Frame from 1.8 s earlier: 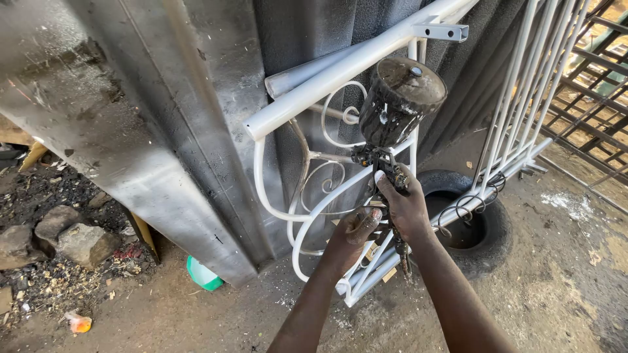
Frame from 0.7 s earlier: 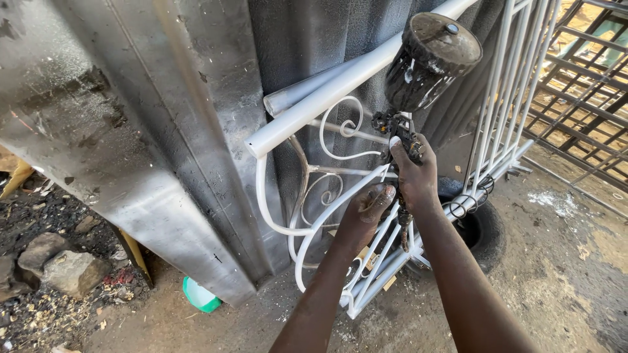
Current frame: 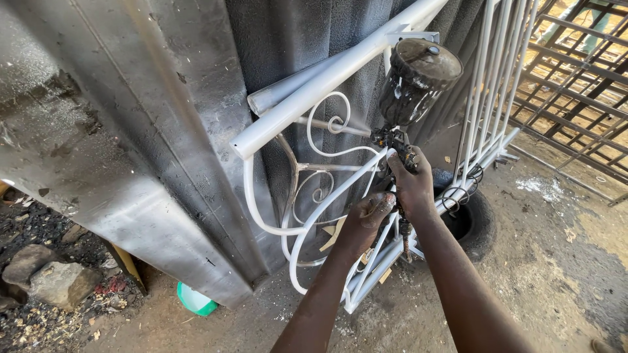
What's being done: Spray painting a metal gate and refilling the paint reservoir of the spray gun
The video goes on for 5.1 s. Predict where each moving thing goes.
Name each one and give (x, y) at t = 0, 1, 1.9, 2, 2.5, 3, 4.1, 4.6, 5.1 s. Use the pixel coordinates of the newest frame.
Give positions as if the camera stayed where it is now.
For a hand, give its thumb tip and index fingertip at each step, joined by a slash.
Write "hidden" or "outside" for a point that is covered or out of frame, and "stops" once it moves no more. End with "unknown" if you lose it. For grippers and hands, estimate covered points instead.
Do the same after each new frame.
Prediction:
black paint spray gun with cup: (404, 118) (383, 125) (405, 117) (409, 119) (406, 155) (413, 155) (417, 150) (421, 143) (415, 121)
left hand: (390, 196)/(392, 187) (372, 204)/(377, 207) (387, 201)/(390, 206) (389, 200)/(395, 205) (389, 215)/(395, 224) (391, 218)/(395, 231) (392, 215)/(394, 227) (397, 211)/(399, 222) (388, 194)/(397, 198)
right hand: (389, 153)/(391, 151) (371, 163)/(372, 160) (390, 152)/(388, 152) (394, 154)/(392, 154) (394, 187)/(394, 184) (399, 190)/(400, 183) (403, 185)/(404, 179) (410, 178)/(409, 170) (399, 156)/(399, 148)

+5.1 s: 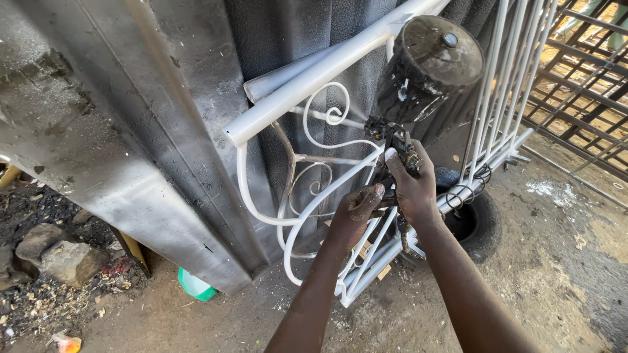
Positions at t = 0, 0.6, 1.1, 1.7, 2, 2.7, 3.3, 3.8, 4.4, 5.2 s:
black paint spray gun with cup: (408, 113) (375, 149) (373, 149) (398, 150) (393, 140) (436, 134) (425, 130) (418, 97) (363, 156) (339, 235)
left hand: (379, 188)/(390, 192) (370, 209)/(379, 217) (370, 206)/(378, 216) (390, 206)/(396, 216) (390, 196)/(397, 206) (430, 185)/(431, 197) (431, 179)/(432, 190) (392, 172)/(400, 176) (384, 219)/(385, 226) (362, 291)/(366, 296)
right hand: (389, 148)/(390, 140) (368, 188)/(369, 176) (368, 187)/(370, 173) (391, 183)/(390, 180) (388, 168)/(387, 165) (431, 157)/(431, 160) (425, 156)/(422, 158) (413, 132)/(409, 126) (365, 194)/(365, 175) (342, 272)/(344, 257)

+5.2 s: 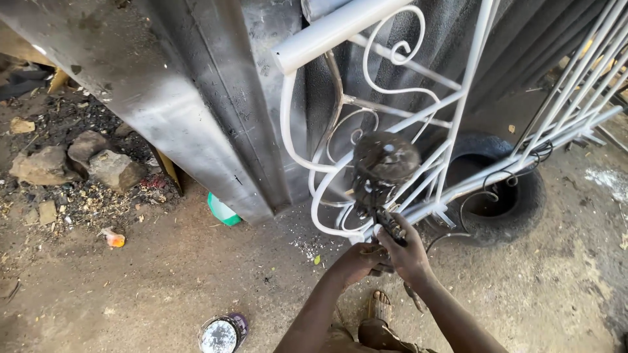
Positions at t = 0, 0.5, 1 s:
black paint spray gun with cup: (379, 191) (409, 225) (396, 296)
left hand: (392, 250)/(393, 255) (399, 312)/(398, 285) outside
right hand: (377, 230)/(381, 215) (383, 262)/(377, 255) (399, 347)/(403, 326)

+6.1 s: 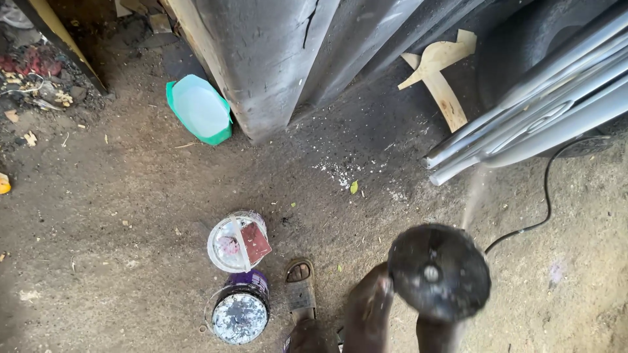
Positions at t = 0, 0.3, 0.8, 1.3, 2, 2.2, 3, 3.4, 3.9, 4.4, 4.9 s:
black paint spray gun with cup: (439, 275) (431, 232) (414, 232) (420, 234) (451, 292) (468, 299) outside hidden hidden hidden hidden
left hand: (392, 335)/(407, 351) (394, 235)/(411, 240) (392, 238)/(399, 230) (401, 246)/(403, 238) (421, 330)/(407, 275) (419, 345)/(397, 272) unknown
right hand: (439, 338)/(453, 315) (423, 265)/(438, 263) (413, 268)/(427, 266) (417, 276)/(432, 274) (463, 321)/(496, 300) (489, 341)/(532, 315) outside unknown

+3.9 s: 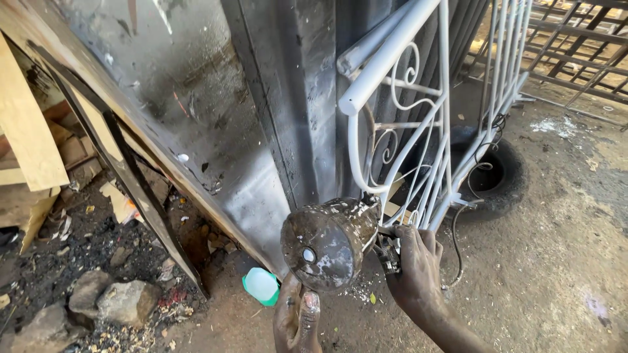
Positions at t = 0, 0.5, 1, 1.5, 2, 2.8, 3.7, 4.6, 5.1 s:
black paint spray gun with cup: (339, 243) (342, 233) (507, 103) (541, 35) outside outside outside (533, 56) (539, 98)
left hand: (308, 292)/(296, 265) (300, 288)/(294, 248) (322, 259)/(332, 232) (374, 192)/(375, 180) (465, 147)/(457, 141) (476, 69)/(469, 69) (488, 66)/(478, 72) (544, 96)/(532, 105) (544, 138)/(534, 147)
right hand: (380, 251)/(387, 232) (396, 251)/(396, 222) (473, 173)/(465, 147) (567, 100)/(541, 121) outside outside outside/(583, 5) (540, 85)/(530, 84) (543, 125)/(536, 126)

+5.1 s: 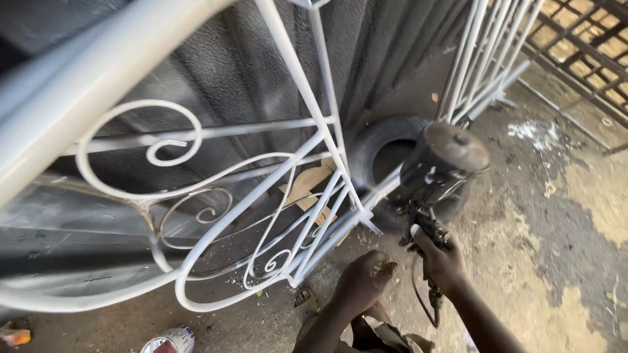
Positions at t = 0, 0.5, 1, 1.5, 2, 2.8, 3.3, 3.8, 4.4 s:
black paint spray gun with cup: (432, 186) (422, 179) (409, 211) (407, 228) (394, 257) (401, 256) (376, 263) (341, 285) (396, 259)
left hand: (396, 265)/(389, 262) (405, 254)/(402, 249) (404, 257)/(399, 256) (394, 262)/(394, 267) (388, 287)/(384, 291) (392, 293)/(388, 290) (377, 299)/(378, 296) (355, 318)/(360, 317) (389, 296)/(387, 295)
right hand: (415, 234)/(411, 226) (404, 215)/(401, 216) (403, 240)/(402, 240) (401, 258)/(396, 258) (390, 284)/(388, 288) (392, 280)/(392, 281) (374, 287)/(373, 292) (348, 312)/(351, 315) (389, 281)/(391, 283)

